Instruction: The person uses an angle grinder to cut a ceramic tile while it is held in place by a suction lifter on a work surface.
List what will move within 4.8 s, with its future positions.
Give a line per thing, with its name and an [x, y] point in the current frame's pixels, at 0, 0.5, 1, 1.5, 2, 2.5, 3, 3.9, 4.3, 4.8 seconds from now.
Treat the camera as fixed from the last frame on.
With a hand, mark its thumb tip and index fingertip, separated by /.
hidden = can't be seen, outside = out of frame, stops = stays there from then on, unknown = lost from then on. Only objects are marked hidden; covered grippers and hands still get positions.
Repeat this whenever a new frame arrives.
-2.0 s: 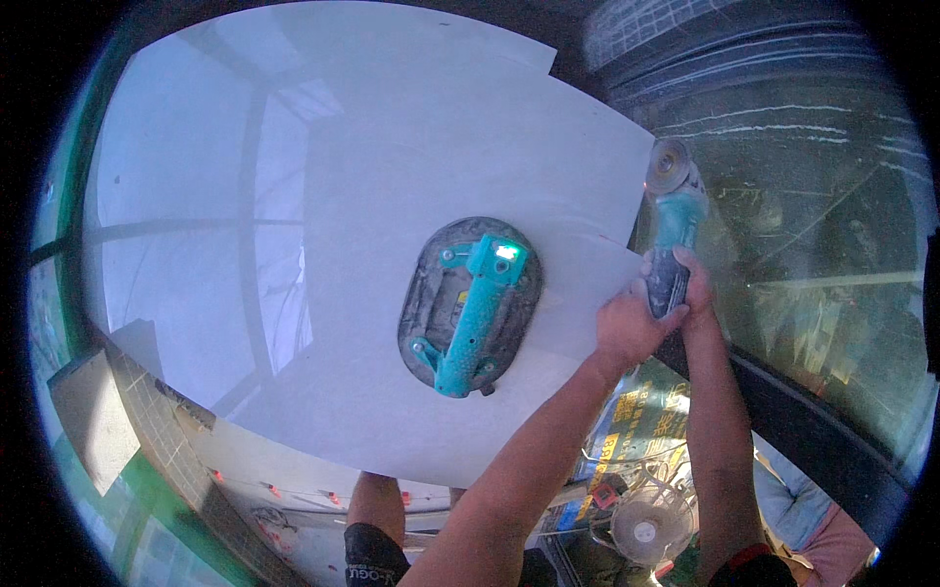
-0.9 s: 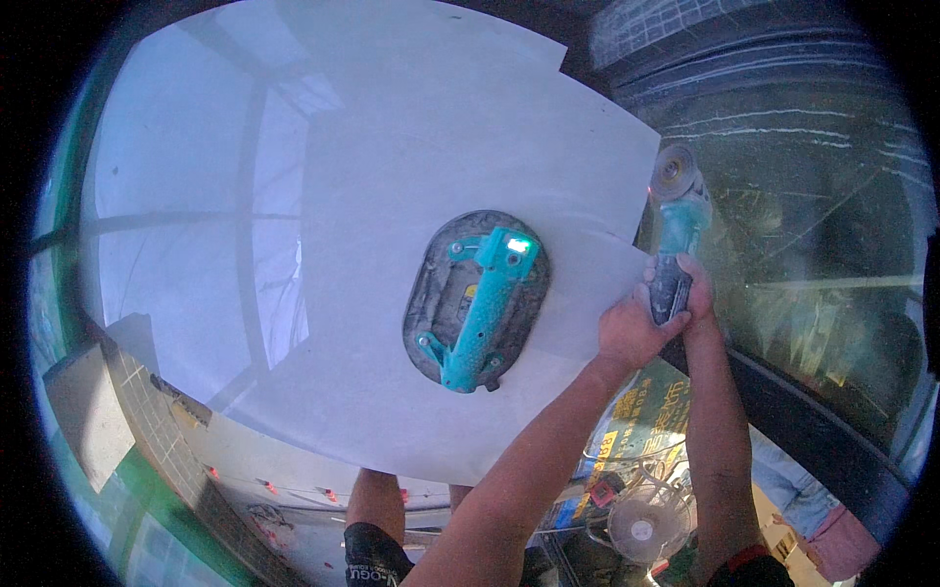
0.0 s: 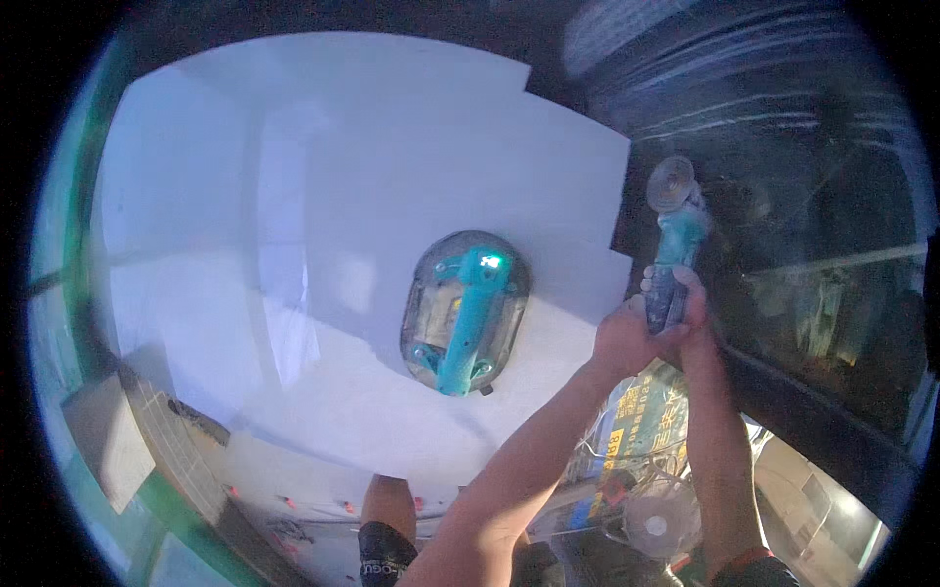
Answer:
teal and black corded angle grinder: [677, 242] [660, 283] [664, 276] [660, 230] [658, 215] [655, 213] [657, 218] [604, 217] [603, 198] [599, 188]
left hand: [685, 330]/[646, 308] [664, 381]/[632, 353] [651, 353]/[616, 326] [657, 304]/[615, 293] [653, 284]/[626, 279] [649, 287]/[623, 283] [659, 297]/[627, 295] [617, 253]/[614, 259] [620, 221]/[590, 208] [616, 202]/[587, 189]
right hand: [678, 267]/[652, 270] [655, 312]/[640, 303] [659, 316]/[647, 304] [652, 259]/[633, 257] [650, 245]/[630, 244] [648, 249]/[630, 249] [652, 256]/[637, 256] [545, 322]/[581, 294] [551, 272]/[589, 265] [557, 254]/[583, 253]

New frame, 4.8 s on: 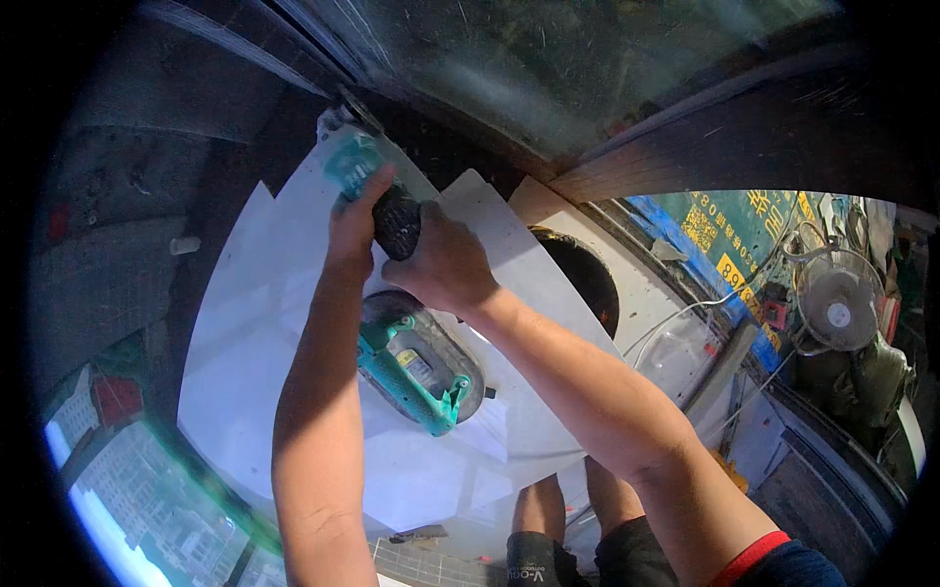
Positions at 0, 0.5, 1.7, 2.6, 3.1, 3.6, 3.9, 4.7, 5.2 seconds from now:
teal and black corded angle grinder: [367, 179] [363, 175] [371, 178] [380, 186] [380, 191] [383, 194] [384, 194] [390, 200] [393, 207]
left hand: [387, 169]/[384, 175] [386, 165]/[383, 175] [398, 177]/[397, 186] [407, 186]/[402, 194] [407, 189]/[404, 201] [414, 193]/[405, 204] [416, 195]/[405, 206] [420, 203]/[413, 212] [422, 208]/[418, 216]
right hand: [397, 266]/[429, 227] [396, 264]/[423, 220] [406, 279]/[438, 228] [413, 287]/[442, 237] [417, 290]/[444, 239] [422, 293]/[445, 242] [425, 296]/[450, 244] [427, 304]/[456, 248] [431, 308]/[462, 251]

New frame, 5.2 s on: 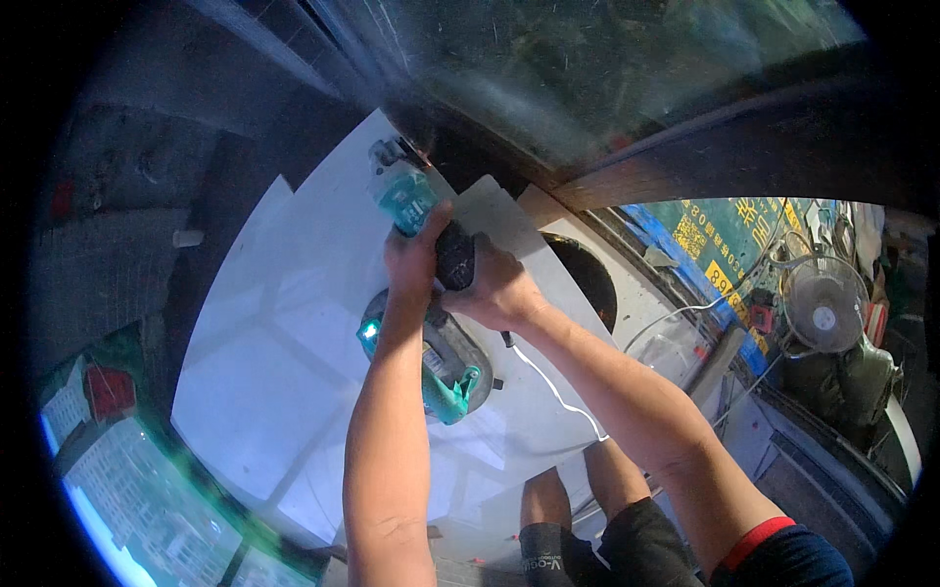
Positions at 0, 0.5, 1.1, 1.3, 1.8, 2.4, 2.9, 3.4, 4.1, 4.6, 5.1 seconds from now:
teal and black corded angle grinder: [413, 207] [413, 211] [416, 215] [420, 212] [422, 224] [425, 228] [428, 234] stops
left hand: [441, 209]/[433, 217] [441, 214]/[431, 221] [447, 220]/[437, 223] [451, 221]/[441, 224] [452, 225]/[444, 225] [452, 231]/[444, 230] [456, 235]/[447, 233] stops
right hand: [447, 301]/[475, 250] [450, 308]/[475, 257] [454, 314]/[481, 259] [460, 313]/[485, 264] [458, 319]/[484, 266] [462, 325]/[489, 278] [465, 328]/[488, 288] [469, 332]/[494, 289] stops

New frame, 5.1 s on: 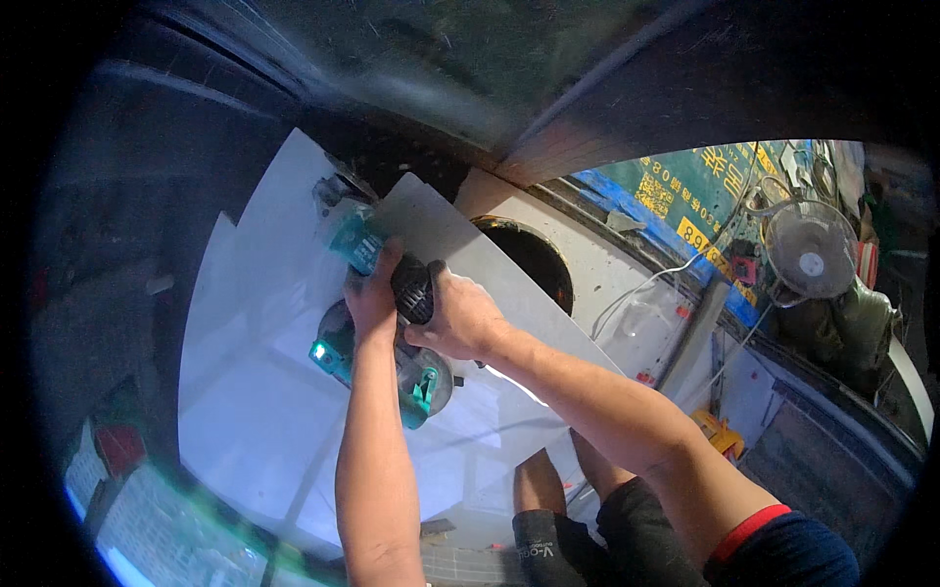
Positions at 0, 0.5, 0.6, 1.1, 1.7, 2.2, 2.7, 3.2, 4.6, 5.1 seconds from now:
teal and black corded angle grinder: [363, 248] [362, 235] [369, 227] [406, 222] [422, 206] [383, 113] [380, 106] [385, 110] stops
left hand: [392, 245]/[384, 241] [397, 236]/[384, 231] [409, 231]/[389, 227] [456, 269]/[469, 232] [616, 300]/[483, 244] [491, 283]/[456, 238] [382, 350]/[361, 360] stops
right hand: [418, 334]/[439, 286] [414, 332]/[436, 271] [414, 321]/[436, 252] [497, 341]/[469, 220] [416, 305]/[451, 178] [365, 176]/[384, 123] [377, 156]/[387, 131] [382, 150]/[398, 128] [377, 150]/[404, 125] [380, 147]/[409, 125]

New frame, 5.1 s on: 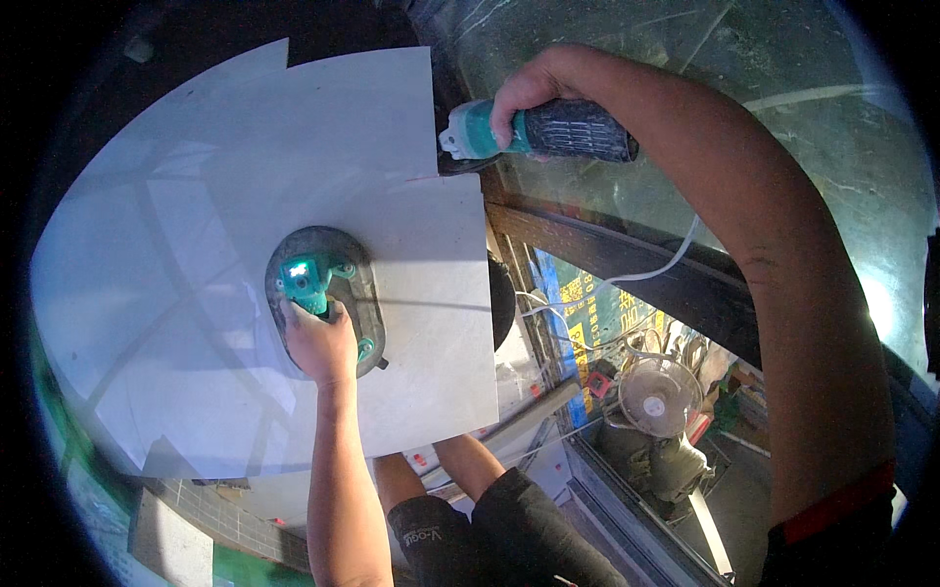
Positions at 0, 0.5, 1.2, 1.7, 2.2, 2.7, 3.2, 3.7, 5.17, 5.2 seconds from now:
teal and black corded angle grinder: [521, 129] [523, 122] [516, 125] [518, 121] [522, 122] [521, 119] [520, 114] [520, 115] [495, 197] [497, 209]
right hand: [502, 149]/[516, 145] [500, 144]/[514, 139] [495, 148]/[510, 146] [494, 144]/[510, 141] [497, 140]/[514, 141] [500, 137]/[519, 137] [499, 135]/[518, 132] [506, 138]/[522, 134] [500, 177]/[463, 185] [505, 193]/[467, 198]

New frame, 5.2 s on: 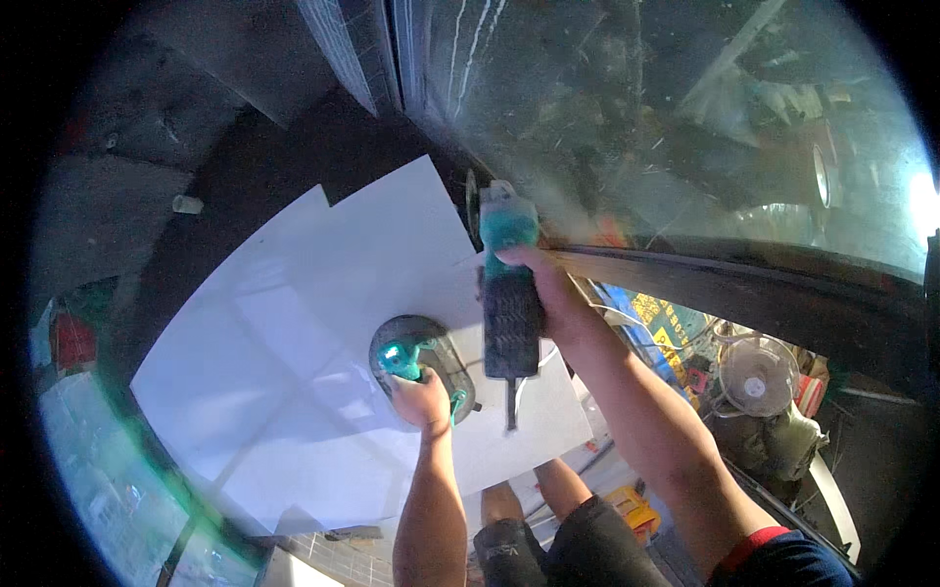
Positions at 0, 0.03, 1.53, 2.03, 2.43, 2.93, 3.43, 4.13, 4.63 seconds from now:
teal and black corded angle grinder: [510, 267] [513, 276] [628, 515] [676, 521] [700, 528] [761, 513] [807, 394] [702, 225] [697, 226]
left hand: [423, 369]/[399, 369] [423, 369]/[399, 370] outside/[593, 560] [647, 579]/[642, 568] [660, 578]/[651, 547] [625, 492]/[616, 487] [838, 292]/[838, 275] [655, 460]/[636, 454] [639, 491]/[625, 489]
right hand: [504, 254]/[486, 264] [511, 265]/[491, 273] [620, 520]/[603, 501] [678, 531]/[651, 520] [682, 539]/[681, 533] [753, 537]/[733, 525] [800, 412]/[787, 393] [694, 236]/[694, 234] [700, 270]/[705, 267]

